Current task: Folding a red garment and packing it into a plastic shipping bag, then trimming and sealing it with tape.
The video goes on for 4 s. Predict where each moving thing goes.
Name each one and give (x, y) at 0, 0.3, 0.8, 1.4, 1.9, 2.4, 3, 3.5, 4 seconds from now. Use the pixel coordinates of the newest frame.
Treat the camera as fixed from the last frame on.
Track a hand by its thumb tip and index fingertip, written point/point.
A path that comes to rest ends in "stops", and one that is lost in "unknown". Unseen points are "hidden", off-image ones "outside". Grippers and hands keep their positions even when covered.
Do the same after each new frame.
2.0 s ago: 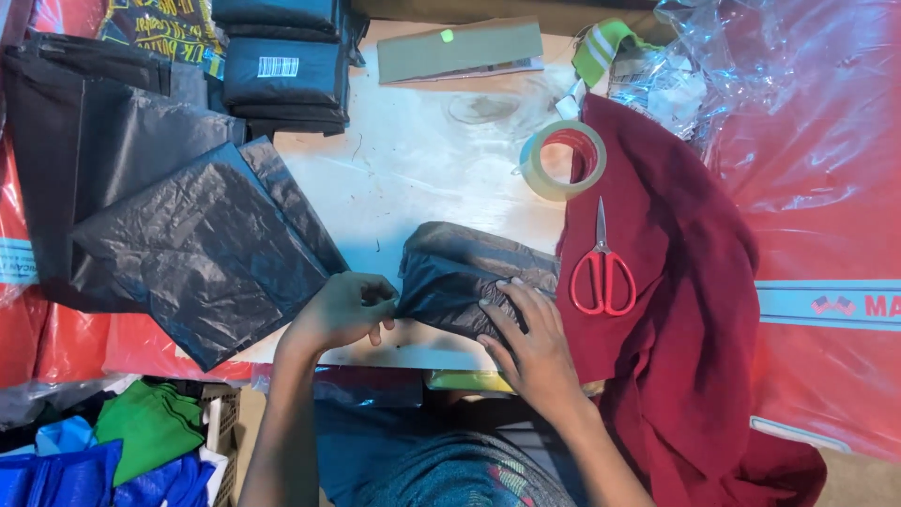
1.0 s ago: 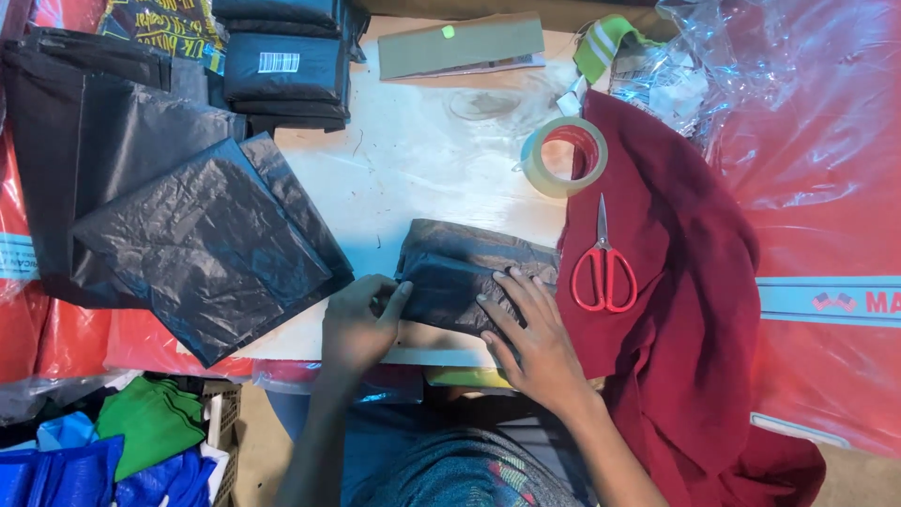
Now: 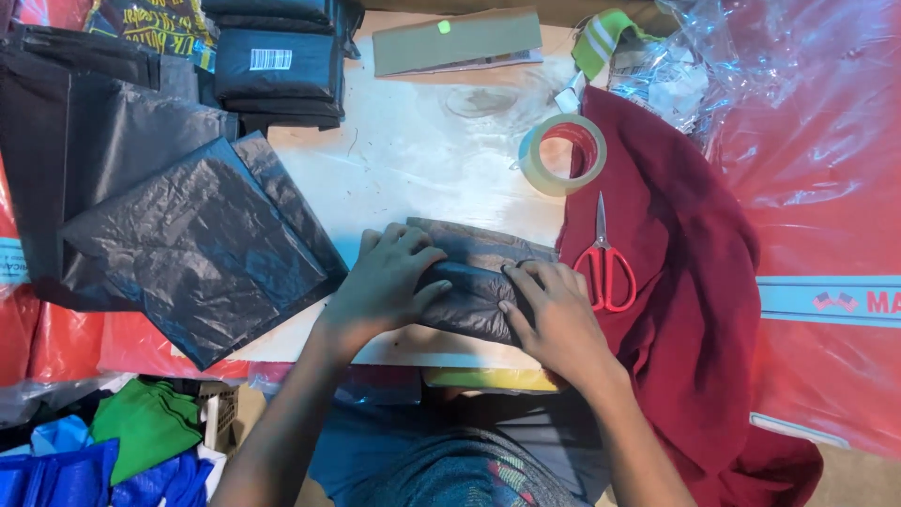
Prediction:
left hand: (445, 286)/(443, 258) (447, 287)/(441, 264) (404, 250)/(403, 233) (449, 305)/(436, 260) (477, 321)/(461, 271) (430, 309)/(389, 261) (460, 332)/(455, 280) stops
right hand: (507, 309)/(506, 273) (507, 312)/(505, 276) (506, 309)/(502, 269) (470, 323)/(475, 277) (473, 330)/(479, 280) (471, 334)/(480, 282) (474, 337)/(482, 282) (512, 351)/(533, 297) (501, 353)/(538, 302)

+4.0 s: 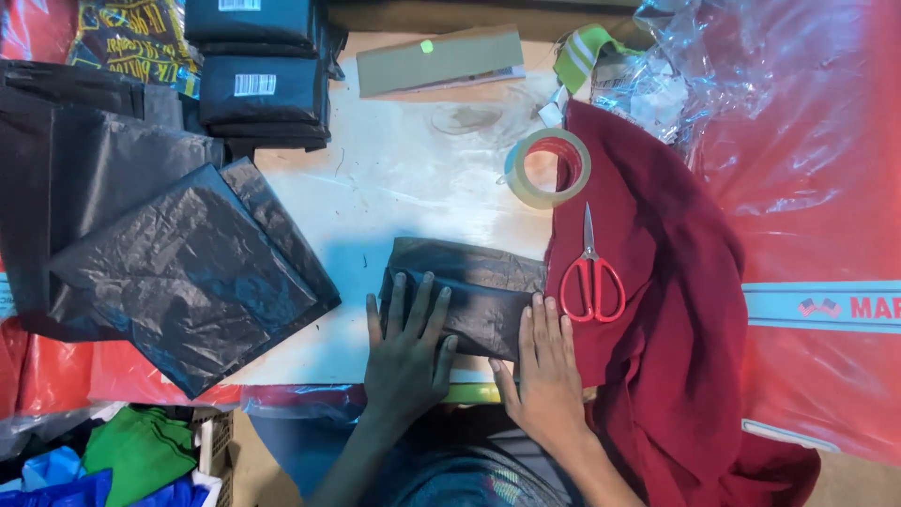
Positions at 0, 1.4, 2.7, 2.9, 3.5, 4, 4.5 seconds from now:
small black plastic package: (460, 299) (463, 299) (462, 300) (462, 305) (462, 314) stops
left hand: (455, 343)/(443, 292) (454, 342)/(440, 287) (492, 342)/(487, 303) (491, 351)/(483, 305) (469, 359)/(458, 307) (464, 357)/(467, 300) (479, 368)/(472, 307)
right hand: (495, 364)/(529, 311) (490, 370)/(528, 312) (505, 274)/(498, 259) (504, 289)/(495, 281) (507, 333)/(489, 303) (524, 344)/(501, 312) (487, 364)/(489, 311)

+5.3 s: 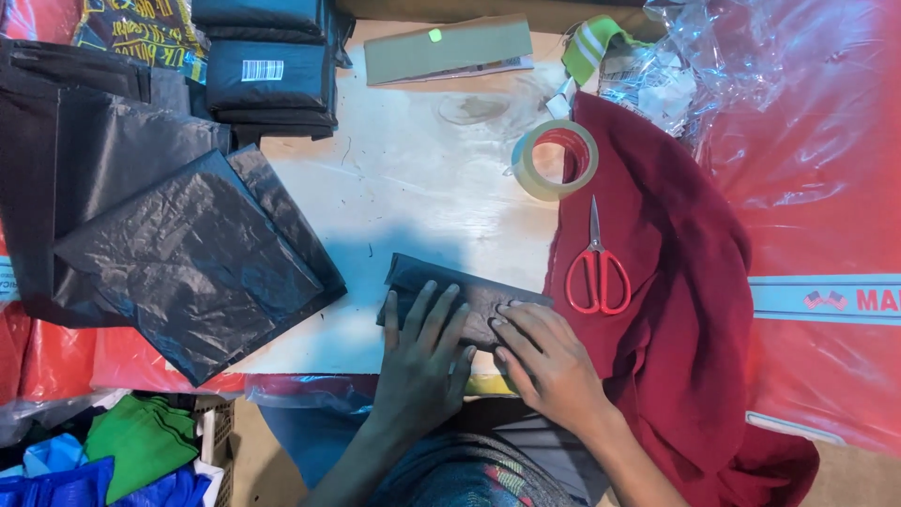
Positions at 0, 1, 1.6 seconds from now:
roll of clear tape: (555, 159) (509, 219) (518, 239)
left hand: (471, 354)/(465, 310) (494, 221)/(492, 183) (513, 204)/(512, 200)
right hand: (501, 352)/(499, 323) (525, 246)/(518, 228) (520, 245)/(532, 214)

